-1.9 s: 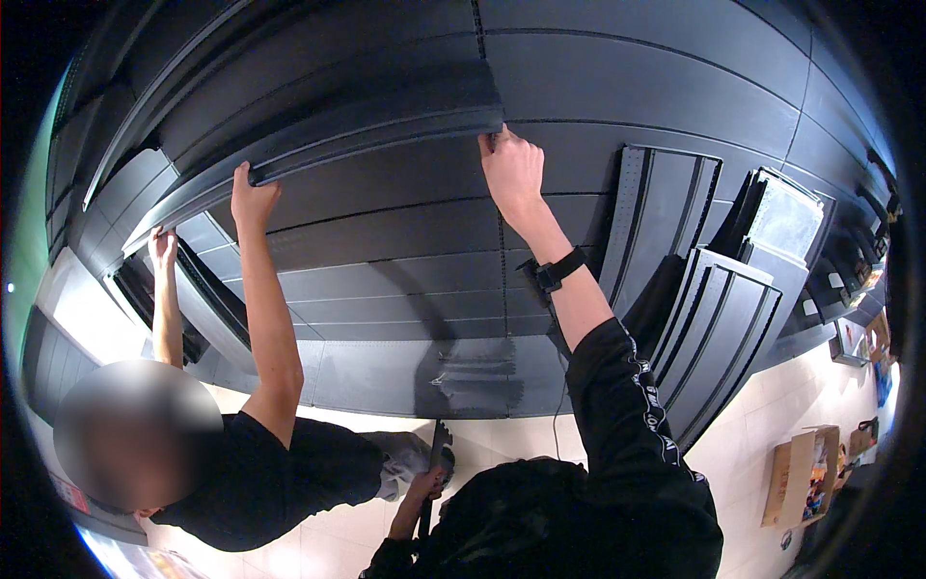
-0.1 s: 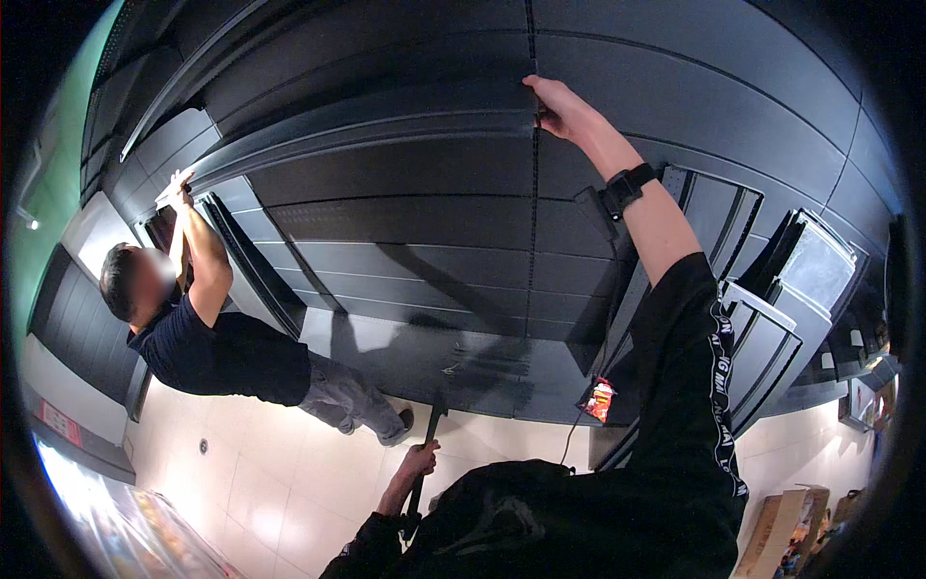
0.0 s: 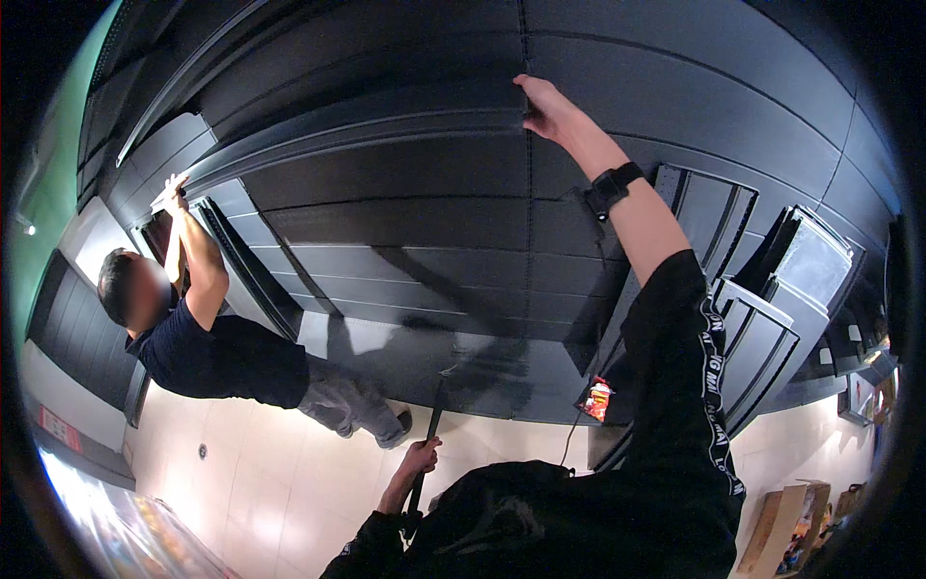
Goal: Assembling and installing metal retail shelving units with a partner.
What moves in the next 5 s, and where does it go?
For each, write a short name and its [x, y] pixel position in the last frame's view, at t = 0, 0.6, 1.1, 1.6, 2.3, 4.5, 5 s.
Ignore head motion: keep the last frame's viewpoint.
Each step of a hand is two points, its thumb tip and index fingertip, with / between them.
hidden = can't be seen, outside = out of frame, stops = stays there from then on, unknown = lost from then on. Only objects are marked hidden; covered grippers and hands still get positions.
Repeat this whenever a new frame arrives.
dark metal shelf bracket: [427, 452] [429, 469] [431, 479] [433, 478] [427, 471] [454, 480] [404, 540]
long gray metal shelf panel: [340, 127] [334, 123] [349, 119] [352, 120] [344, 134] [236, 165] [236, 165]
left hand: [437, 437]/[441, 446] [438, 451]/[442, 460] [443, 455]/[445, 464] [444, 457]/[446, 466] [435, 459]/[441, 467] [475, 437]/[480, 449] [404, 530]/[420, 538]
right hand: [514, 76]/[503, 88] [509, 75]/[508, 80] [518, 72]/[514, 81] [513, 110]/[515, 82] [509, 79]/[505, 90] [588, 239]/[564, 248] [435, 517]/[435, 516]

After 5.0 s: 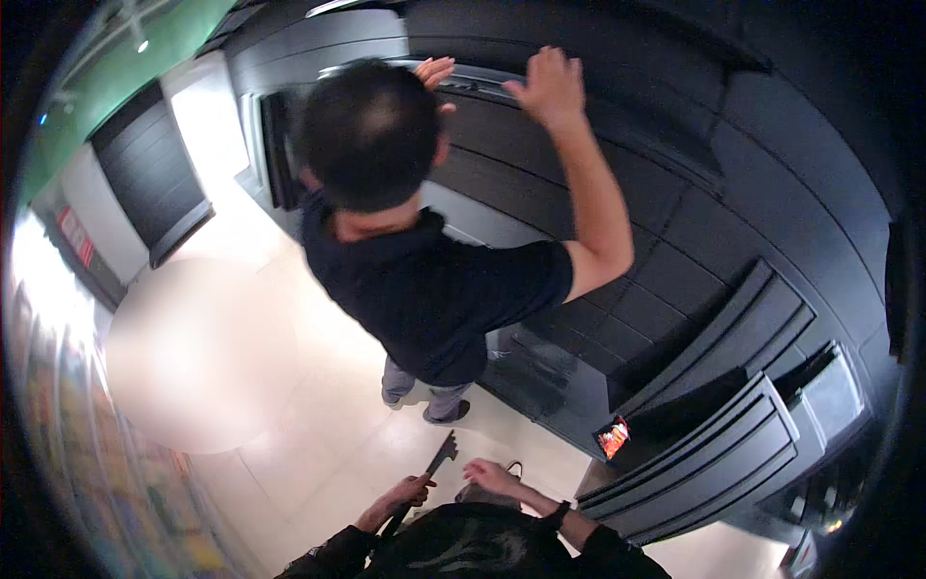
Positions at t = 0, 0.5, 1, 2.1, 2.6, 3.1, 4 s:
dark metal shelf bracket: [421, 483] [321, 499] [246, 417] [266, 241] [307, 195] [350, 156] [374, 119]
left hand: [428, 474]/[436, 487] [317, 483]/[333, 493] [246, 408]/[259, 420] [267, 243]/[268, 253] [303, 195]/[306, 200] [350, 159]/[360, 168] [376, 119]/[377, 129]
right hand: [468, 470]/[465, 470] [329, 482]/[333, 480] [247, 399]/[253, 402] [242, 270]/[247, 273] [284, 229]/[287, 230] [318, 173]/[323, 174] [350, 141]/[356, 137]

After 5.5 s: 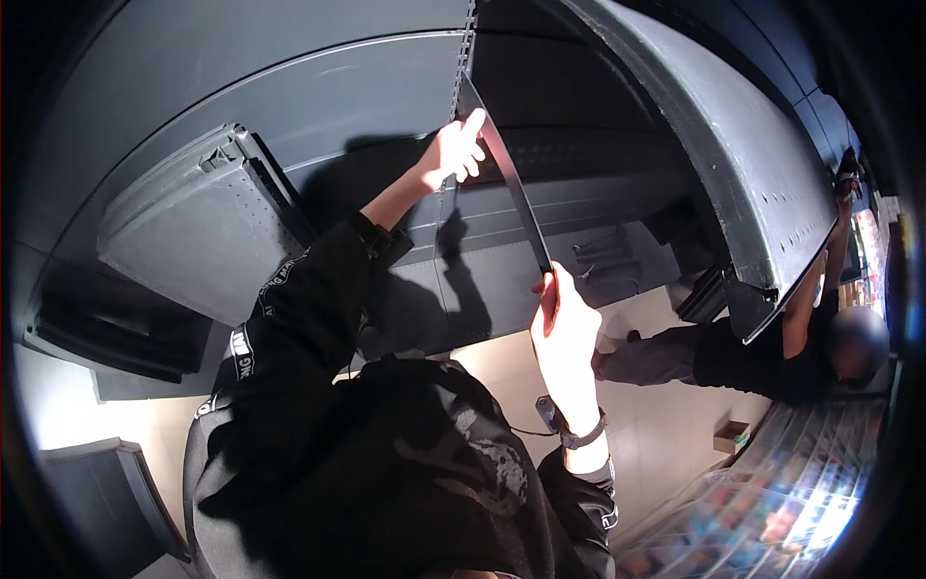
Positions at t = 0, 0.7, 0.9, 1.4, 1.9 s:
dark metal shelf bracket: [505, 166] [510, 176] [508, 175] [529, 178] [537, 191]
left hand: [478, 112]/[478, 136] [503, 123]/[493, 148] [501, 123]/[496, 147] [504, 115]/[509, 127] [517, 121]/[513, 122]
right hand: [546, 291]/[553, 264] [538, 290]/[547, 263] [540, 288]/[547, 266] [566, 265]/[576, 245] [551, 280]/[582, 251]

